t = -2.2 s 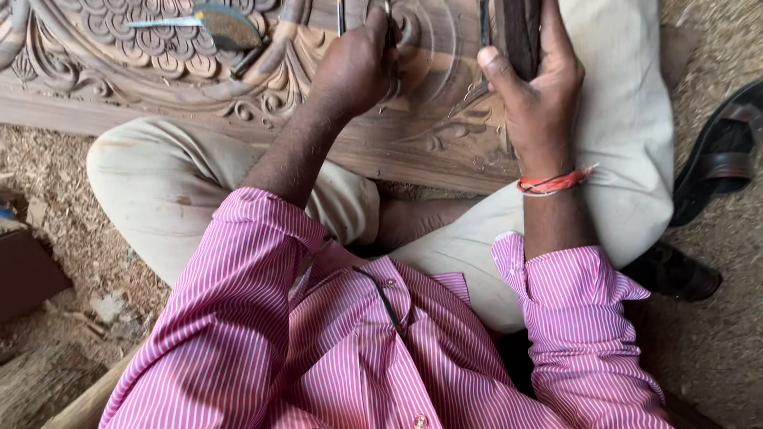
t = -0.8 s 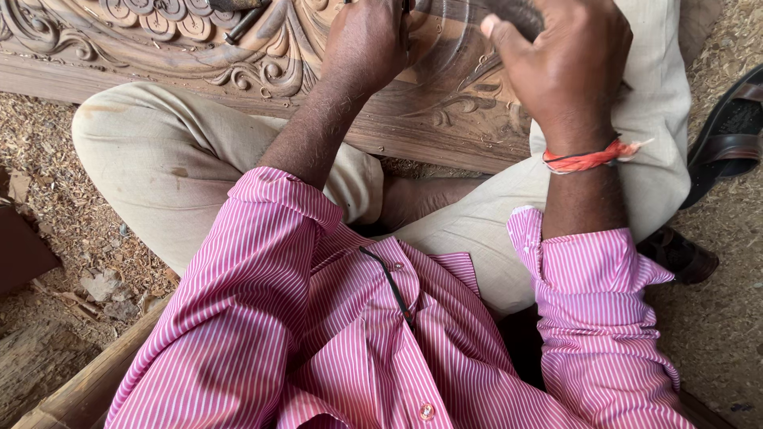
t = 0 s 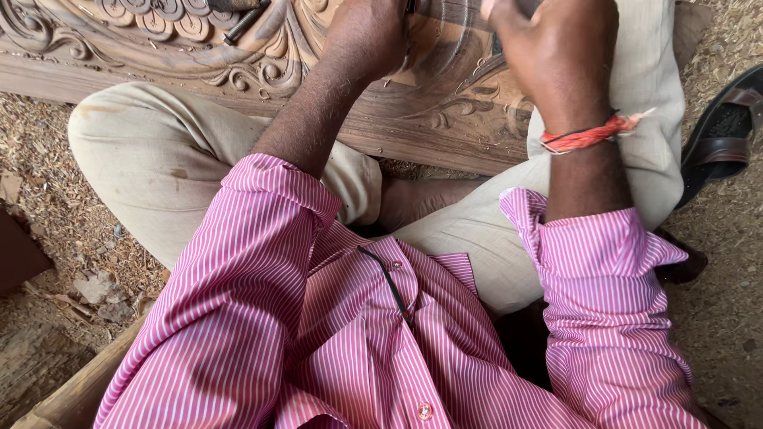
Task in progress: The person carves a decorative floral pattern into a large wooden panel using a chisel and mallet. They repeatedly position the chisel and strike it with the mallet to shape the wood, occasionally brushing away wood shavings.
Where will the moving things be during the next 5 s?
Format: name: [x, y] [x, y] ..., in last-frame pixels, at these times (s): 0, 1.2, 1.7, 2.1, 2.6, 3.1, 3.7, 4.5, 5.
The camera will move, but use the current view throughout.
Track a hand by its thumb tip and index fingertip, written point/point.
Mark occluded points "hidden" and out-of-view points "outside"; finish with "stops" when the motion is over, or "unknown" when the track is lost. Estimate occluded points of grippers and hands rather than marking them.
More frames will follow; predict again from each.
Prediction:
dark wooden mallet: [525, 10] [544, 10] [535, 9] [512, 20] [552, 15] [524, 24] [507, 49] [548, 57] [498, 64]
thin metal chisel: [410, 10] [415, 11] [417, 9] [420, 9] [423, 6] [431, 2] [437, 9] [440, 15] [440, 24]
left hand: [414, 41]/[394, 11] [404, 13]/[403, 10] [407, 14]/[409, 3] [406, 16]/outside [412, 30]/outside [406, 36]/[421, 0] [405, 35]/[420, 9] [416, 33]/[425, 18] [409, 38]/[427, 26]
right hand: [494, 6]/[528, 12] [515, 25]/outside [511, 24]/outside [510, 34]/outside [524, 35]/outside [509, 73]/outside [501, 90]/[559, 14] [497, 98]/[570, 38] [474, 112]/[545, 55]

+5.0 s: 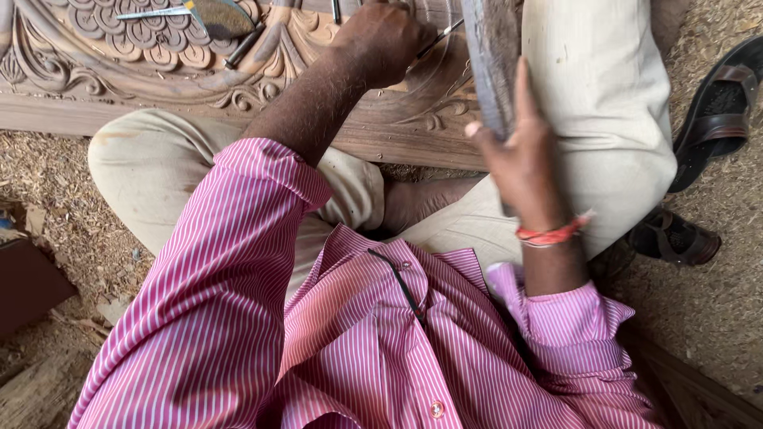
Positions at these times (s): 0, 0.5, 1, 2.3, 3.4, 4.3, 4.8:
dark wooden mallet: [494, 72] [540, 76] [502, 79] [496, 86] [511, 95] [481, 92] [494, 99]
thin metal chisel: [436, 38] [439, 41] [441, 41] [435, 47] [437, 56] [425, 71] [424, 73]
left hand: [407, 55]/[423, 42] [408, 58]/[416, 47] [412, 56]/[418, 47] [411, 43]/[417, 46] [403, 44]/[415, 50] [404, 50]/[412, 49] [397, 54]/[397, 61]
right hand: [474, 119]/[540, 58] [487, 114]/[560, 67] [478, 126]/[561, 60] [472, 136]/[547, 83] [464, 143]/[541, 106] [446, 147]/[517, 117] [439, 151]/[504, 119]

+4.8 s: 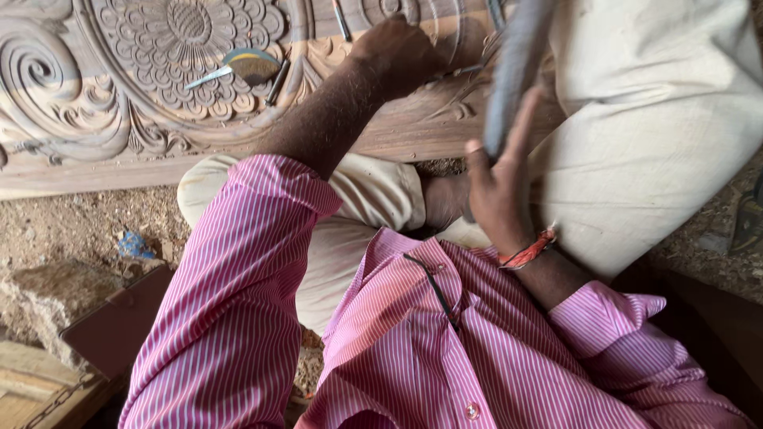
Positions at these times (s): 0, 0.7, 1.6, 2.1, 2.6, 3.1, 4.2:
dark wooden mallet: [514, 77] [513, 80] [485, 81] [502, 76] [506, 86] [497, 109] [487, 108]
thin metal chisel: [453, 73] [449, 82] [434, 93] [401, 65] [368, 146] [446, 147] [370, 128]
left hand: [422, 62]/[425, 69] [415, 80]/[417, 81] [418, 79]/[430, 84] [370, 71]/[403, 44] [354, 129]/[359, 121] [438, 167]/[441, 150] [376, 157]/[381, 134]
right hand: [466, 141]/[532, 95] [470, 138]/[537, 94] [456, 148]/[511, 91] [469, 141]/[522, 87] [470, 145]/[527, 88] [470, 157]/[520, 97] [472, 149]/[482, 127]

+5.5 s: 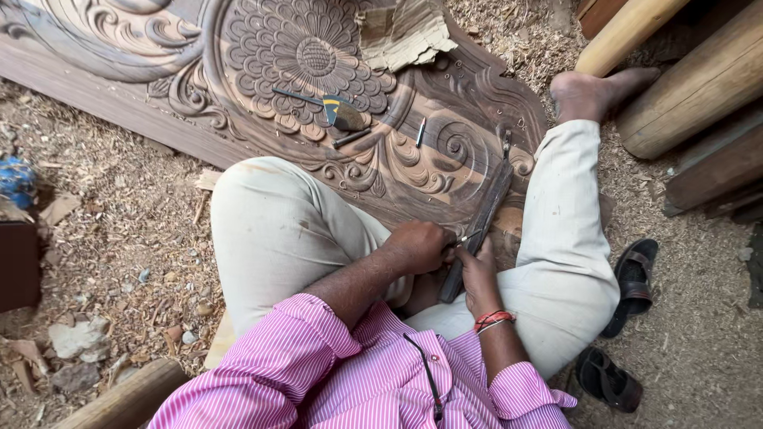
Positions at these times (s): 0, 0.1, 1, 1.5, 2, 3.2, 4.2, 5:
dark wooden mallet: [479, 226] [481, 227] [469, 160] [434, 165] [405, 159] stops
thin metal chisel: [460, 241] [460, 246] [382, 166] [386, 166] [412, 181] [402, 178] [405, 174] [422, 182]
left hand: [451, 257]/[446, 247] [451, 259]/[449, 249] [394, 177]/[383, 168] [397, 175]/[387, 169] [403, 174]/[388, 168] [407, 174]/[397, 180] stops
right hand: [459, 246]/[467, 229] [459, 246]/[467, 228] [461, 219]/[482, 200] [437, 195]/[462, 166] [420, 184]/[420, 140] [430, 183]/[430, 161] [436, 176]/[438, 158] [433, 183]/[430, 157]

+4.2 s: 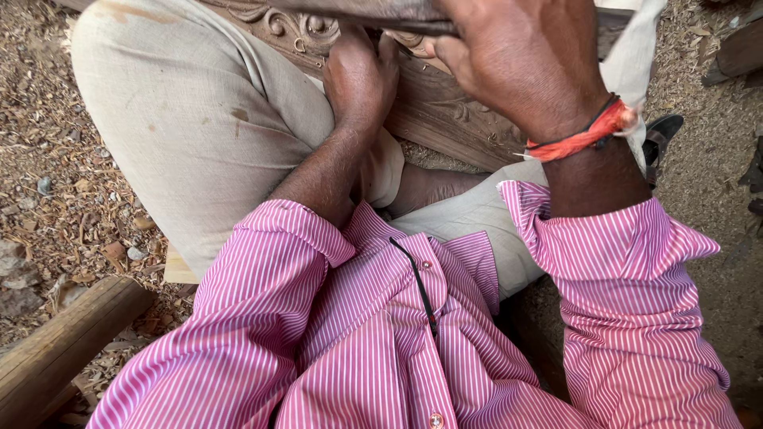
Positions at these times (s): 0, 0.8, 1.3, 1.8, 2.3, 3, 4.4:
dark wooden mallet: [411, 12] [404, 13] [542, 35] [528, 22] [511, 7] stops
thin metal chisel: [379, 36] [405, 47] outside outside outside outside hidden
crumpled brown paper: hidden hidden hidden outside outside [416, 37] [376, 13]
left hand: [386, 38]/[365, 43] [389, 41]/[373, 46] outside outside outside outside outside
right hand: [438, 40]/[443, 1] [433, 54]/[429, 2] [505, 79]/[554, 65] outside unknown

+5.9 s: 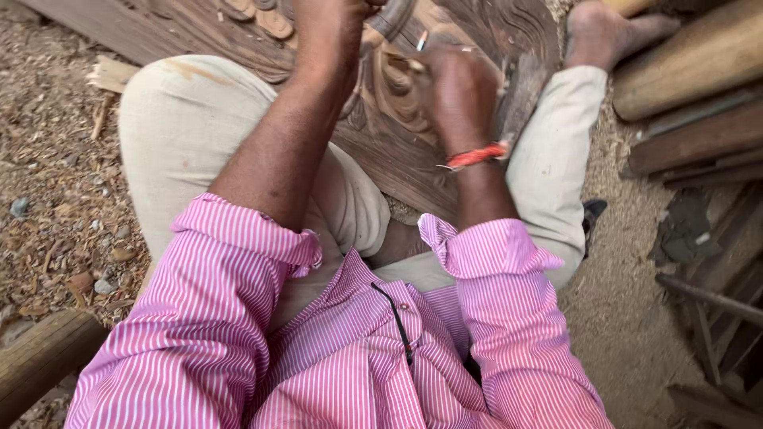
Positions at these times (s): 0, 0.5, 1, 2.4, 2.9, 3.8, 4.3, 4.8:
dark wooden mallet: [520, 105] [520, 105] [520, 105] [520, 105] [536, 110] [526, 78] [529, 77] [529, 68]
thin metal chisel: hidden hidden hidden [383, 27] [375, 48] [415, 26] [420, 31] [416, 18]
crumpled brown paper: [411, 66] [421, 106] [459, 131] [512, 2] outside stops
right hand: [413, 77]/[415, 66] [423, 111]/[428, 95] [460, 135]/[472, 127] [569, 31]/[588, 12] [500, 127]/[553, 106] [482, 112]/[537, 93] [483, 110]/[541, 95] [488, 103]/[533, 88]

